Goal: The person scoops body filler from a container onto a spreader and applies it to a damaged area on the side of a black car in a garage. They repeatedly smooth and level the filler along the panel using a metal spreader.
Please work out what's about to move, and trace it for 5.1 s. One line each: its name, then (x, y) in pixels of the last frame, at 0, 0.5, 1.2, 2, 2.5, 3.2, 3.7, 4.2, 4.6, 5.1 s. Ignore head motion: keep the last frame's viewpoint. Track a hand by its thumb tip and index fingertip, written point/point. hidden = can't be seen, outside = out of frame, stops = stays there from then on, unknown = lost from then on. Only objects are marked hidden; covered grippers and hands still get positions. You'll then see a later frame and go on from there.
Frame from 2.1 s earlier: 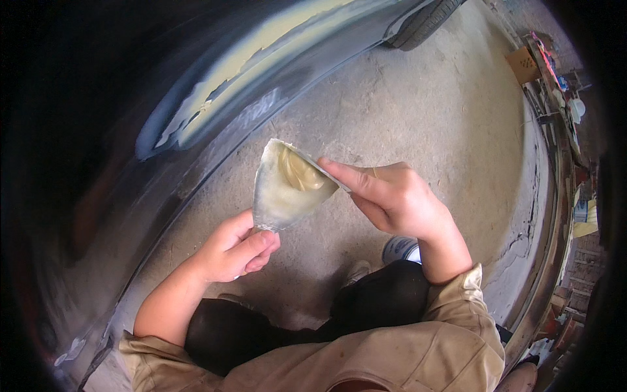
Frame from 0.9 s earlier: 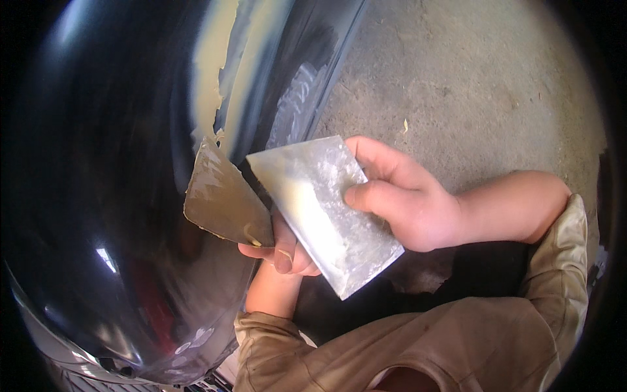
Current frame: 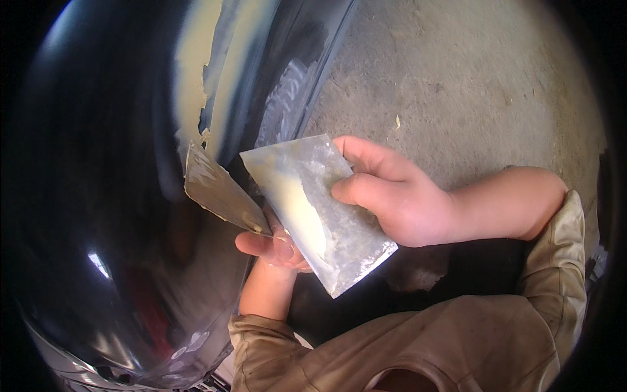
wide putty knife with handle: (221, 191) (214, 183) (236, 191) (326, 172) (265, 167) (258, 151) (282, 201) (264, 226) (265, 234) (268, 244)
rectangular metal spreader: (317, 211) (317, 213) (318, 211) (352, 157) (357, 94) (290, 187) outside outside outside outside
left hand: (225, 233)/(309, 171) (218, 236)/(262, 245) (223, 215)/(295, 196) (300, 202)/(338, 209) (264, 215)/(311, 209) (330, 217)/(298, 177) (324, 248)/(307, 255) (305, 262)/(292, 269) (300, 266)/(287, 274) (297, 273)/(283, 277)
right hand: (335, 188)/(309, 179) (338, 190)/(311, 175) (328, 186)/(298, 182) (383, 154)/(334, 141) (370, 92)/(362, 62) (353, 210)/(296, 208) outside unknown

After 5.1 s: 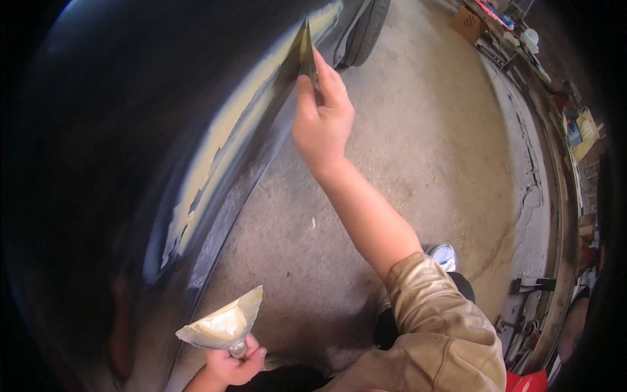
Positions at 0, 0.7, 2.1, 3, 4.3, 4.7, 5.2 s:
wide putty knife with handle: (225, 324) (237, 336) (264, 295) (227, 282) (220, 299) (225, 300) (228, 308)
rectangular metal spreader: (307, 55) (233, 159) (304, 199) hidden (341, 33) (324, 45) (274, 104)
left hand: (261, 351)/(249, 356) (270, 354)/(259, 351) (259, 328)/(279, 315) (243, 321)/(265, 316) (264, 332)/(252, 327) (266, 336)/(255, 341) (264, 340)/(255, 345)
right hand: (305, 79)/(311, 52) (243, 193)/(235, 158) (318, 221)/(299, 201) (323, 249)/(294, 236) (341, 43)/(339, 31) (319, 66)/(326, 42) (269, 141)/(274, 102)

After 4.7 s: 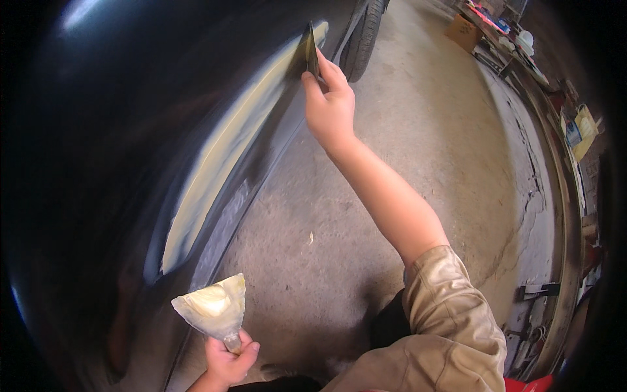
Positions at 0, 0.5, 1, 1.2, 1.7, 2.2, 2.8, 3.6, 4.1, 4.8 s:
wide putty knife with handle: (215, 307) (218, 315) (225, 319) (229, 322) (236, 320) (242, 295) (235, 282) (200, 276) (200, 304) (245, 302)
rectangular metal spreader: (312, 54) (261, 112) (212, 200) (201, 229) (188, 269) (277, 205) (281, 247) (293, 213) (345, 44) (324, 148)
left hand: (255, 344)/(244, 349) (254, 349)/(244, 353) (258, 351)/(247, 354) (259, 353)/(250, 354) (263, 353)/(256, 346) (236, 327)/(261, 328) (234, 315)/(264, 318) (253, 311)/(237, 307) (250, 329)/(238, 329) (231, 329)/(264, 336)
right hand: (307, 74)/(313, 51) (257, 149)/(260, 110) (227, 222)/(209, 194) (220, 246)/(196, 224) (213, 278)/(185, 271) (283, 241)/(263, 224) (312, 243)/(271, 233) (316, 221)/(290, 204) (347, 50)/(341, 38) (338, 164)/(323, 137)

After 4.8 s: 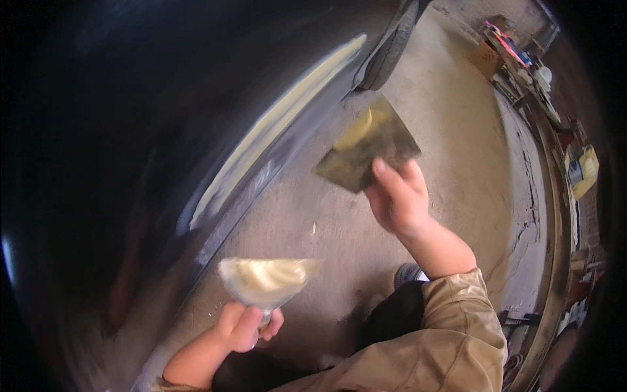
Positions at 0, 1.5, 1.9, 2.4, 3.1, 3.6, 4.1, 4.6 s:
wide putty knife with handle: (265, 280) (243, 252) (225, 262) (217, 291) (209, 297) (215, 299) (225, 300) (232, 301)
rectangular metal spreader: (367, 145) (273, 271) (373, 166) (389, 59) (372, 51) (368, 55) (357, 62) (345, 70)
left hand: (252, 305)/(276, 317) (310, 294)/(302, 257) (272, 295)/(263, 291) (270, 316)/(258, 308) (255, 318)/(244, 313) (260, 325)/(253, 317) (263, 326)/(250, 324) (271, 332)/(257, 330)
right hand: (378, 161)/(367, 136) (302, 297)/(270, 289) (375, 187)/(368, 161) (390, 67)/(390, 49) (372, 61)/(375, 40) (364, 68)/(371, 46) (354, 76)/(362, 52) (343, 91)/(348, 62)

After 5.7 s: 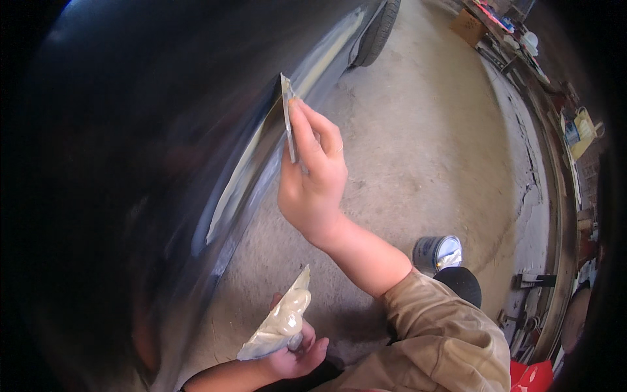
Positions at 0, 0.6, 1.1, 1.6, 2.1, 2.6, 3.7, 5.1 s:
wide putty knife with handle: (281, 320) (289, 330) (303, 326) (301, 315) (317, 267) (313, 263) (332, 287) (260, 237)
rectangular metal spreader: (288, 118) (240, 188) (207, 242) (228, 285) (395, 156) (407, 255) (334, 224) (350, 242)
left hand: (321, 340)/(304, 345) (334, 347)/(315, 351) (338, 344)/(297, 296) (325, 341)/(314, 309) (308, 298)/(323, 296) (311, 294)/(323, 294) (320, 309)/(342, 312) (330, 281)/(303, 244)
right hand: (295, 145)/(292, 106) (255, 211)/(232, 183) (221, 253)/(198, 251) (254, 306)/(223, 294) (408, 182)/(392, 149) (409, 254)/(406, 256) (353, 195)/(329, 225) (373, 263)/(364, 253)

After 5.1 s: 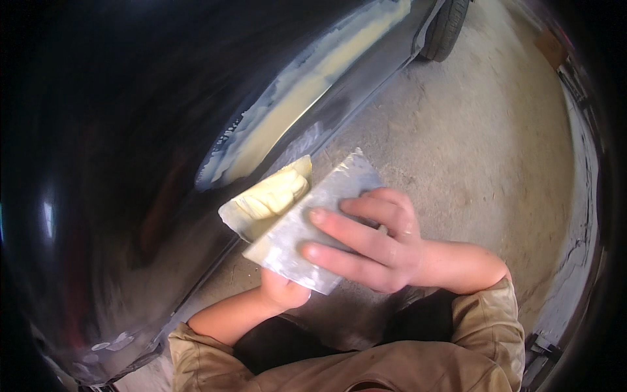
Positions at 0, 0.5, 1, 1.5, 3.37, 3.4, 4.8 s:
wide putty knife with handle: (265, 200) (254, 228) (253, 240) (252, 247) (290, 236) (289, 235) (262, 250)
rectangular metal spreader: (315, 223) (413, 101) (412, 15) (373, 27) (323, 236) (322, 244) (377, 56)
left hand: (316, 259)/(300, 216) (293, 272)/(281, 277) (281, 285)/(267, 288) (275, 287)/(263, 291) (279, 253)/(298, 264) (281, 252)/(299, 263) (248, 269)/(272, 293)
right hand: (340, 253)/(315, 236) (413, 124)/(404, 101) (409, 19)/(408, 9) (370, 51)/(376, 26) (333, 231)/(312, 227) (335, 231)/(313, 229) (372, 73)/(378, 51)

